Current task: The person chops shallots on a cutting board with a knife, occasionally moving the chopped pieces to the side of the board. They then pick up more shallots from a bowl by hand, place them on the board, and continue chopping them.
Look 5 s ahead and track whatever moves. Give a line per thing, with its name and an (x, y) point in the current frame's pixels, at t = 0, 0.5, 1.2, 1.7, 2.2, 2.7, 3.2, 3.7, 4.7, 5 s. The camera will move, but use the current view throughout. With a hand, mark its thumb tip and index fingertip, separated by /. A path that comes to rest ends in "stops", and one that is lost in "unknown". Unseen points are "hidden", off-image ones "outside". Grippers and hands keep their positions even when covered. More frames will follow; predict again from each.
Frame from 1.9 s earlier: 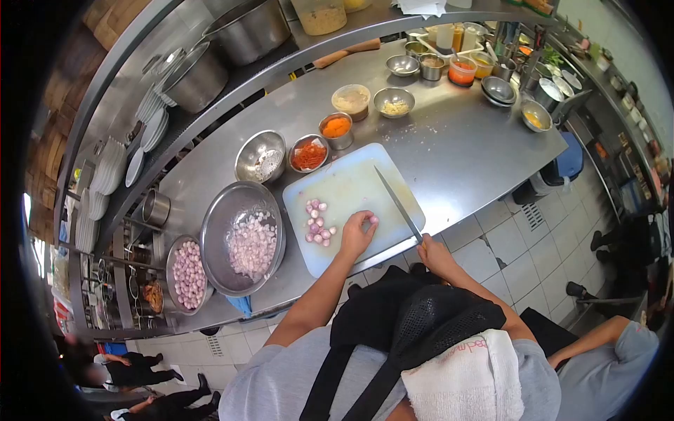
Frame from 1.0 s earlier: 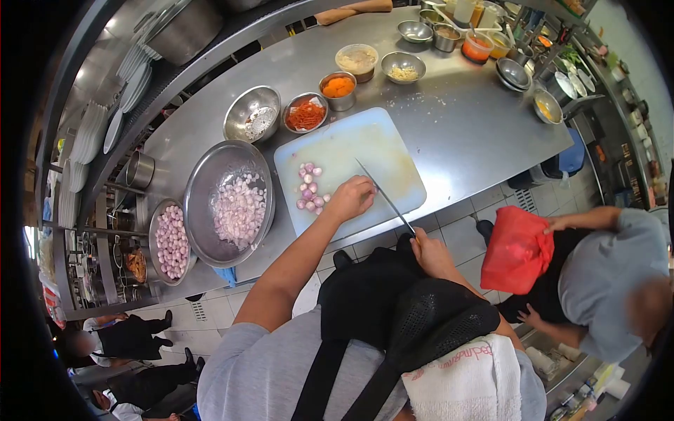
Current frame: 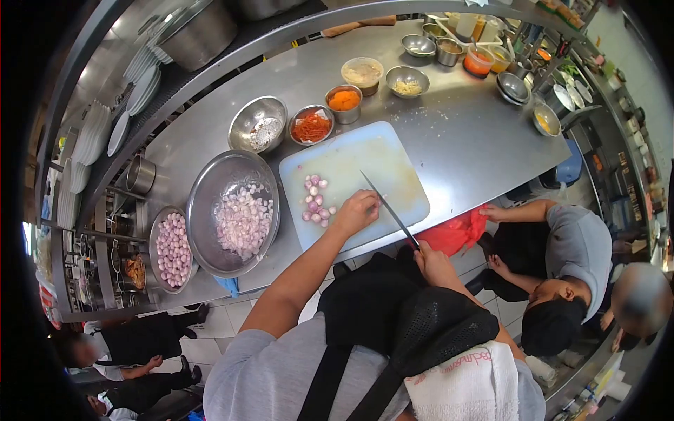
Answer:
left hand: (375, 207)/(375, 204) (376, 208)/(375, 204) (377, 205)/(380, 201) (378, 205)/(380, 201) (376, 206)/(378, 202) (377, 204)/(378, 201) (376, 195)/(375, 189) (368, 197)/(371, 190) (364, 198)/(366, 196) (366, 201)/(370, 198)

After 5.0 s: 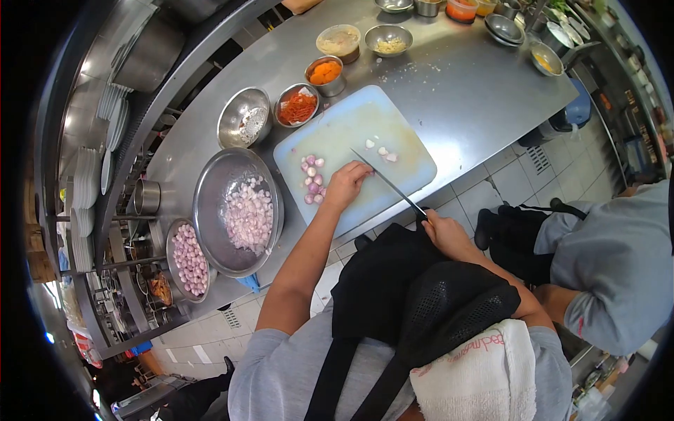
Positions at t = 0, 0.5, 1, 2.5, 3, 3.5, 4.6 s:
chef's knife with yellow handle: (395, 188) (392, 187) (390, 186) (386, 177) (399, 167) (389, 185) (388, 198)
peeled shallot: hidden hidden hidden hidden (328, 157) (345, 180) (365, 182)
left hand: (366, 172)/(369, 169) (363, 174)/(369, 170) (361, 174)/(368, 170) (362, 177)/(366, 174) (332, 156)/(328, 145) (342, 184)/(342, 175) (364, 182)/(364, 180)
right hand: (425, 220)/(431, 216) (424, 219)/(429, 216) (423, 214)/(429, 212) (418, 207)/(422, 201) (428, 204)/(427, 185) (418, 216)/(416, 204) (416, 232)/(422, 227)

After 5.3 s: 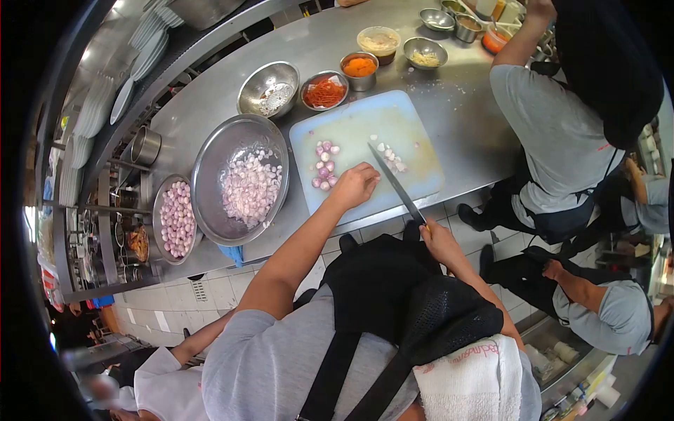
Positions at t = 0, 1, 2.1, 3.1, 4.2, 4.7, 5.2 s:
chef's knife with yellow handle: (401, 192) (389, 183) (388, 185) (396, 188) (393, 190) (396, 196) (387, 200)
left hand: (375, 177)/(377, 174) (373, 176)/(376, 174) (371, 177)/(374, 175) (374, 174)/(375, 172) (371, 174)/(373, 171) (371, 176)/(372, 173) (333, 154)/(336, 147)
right hand: (421, 225)/(426, 225) (419, 232)/(413, 207) (420, 234)/(414, 209) (422, 232)/(418, 209) (425, 233)/(418, 208) (426, 236)/(420, 212) (424, 240)/(417, 217)

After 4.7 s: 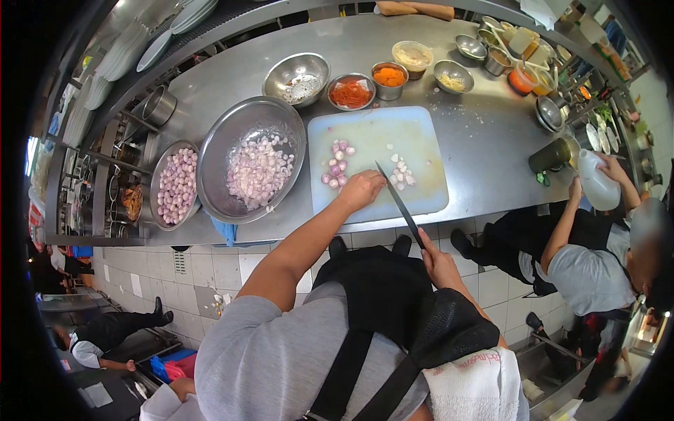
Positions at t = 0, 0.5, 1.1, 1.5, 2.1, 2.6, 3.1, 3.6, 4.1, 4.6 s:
chef's knife with yellow handle: (402, 206) (394, 209) (404, 197) (401, 200) (402, 200) (405, 200) (398, 193) (394, 193) (393, 194) (397, 201)
peeled shallot: hidden (350, 143) (387, 182) (386, 181) (384, 181) stops
left hand: (381, 183)/(383, 180) (349, 154)/(353, 148) (385, 185)/(385, 182) (385, 185)/(385, 182) (384, 186)/(384, 184) (383, 185)/(386, 177) (380, 186)/(382, 184) stops

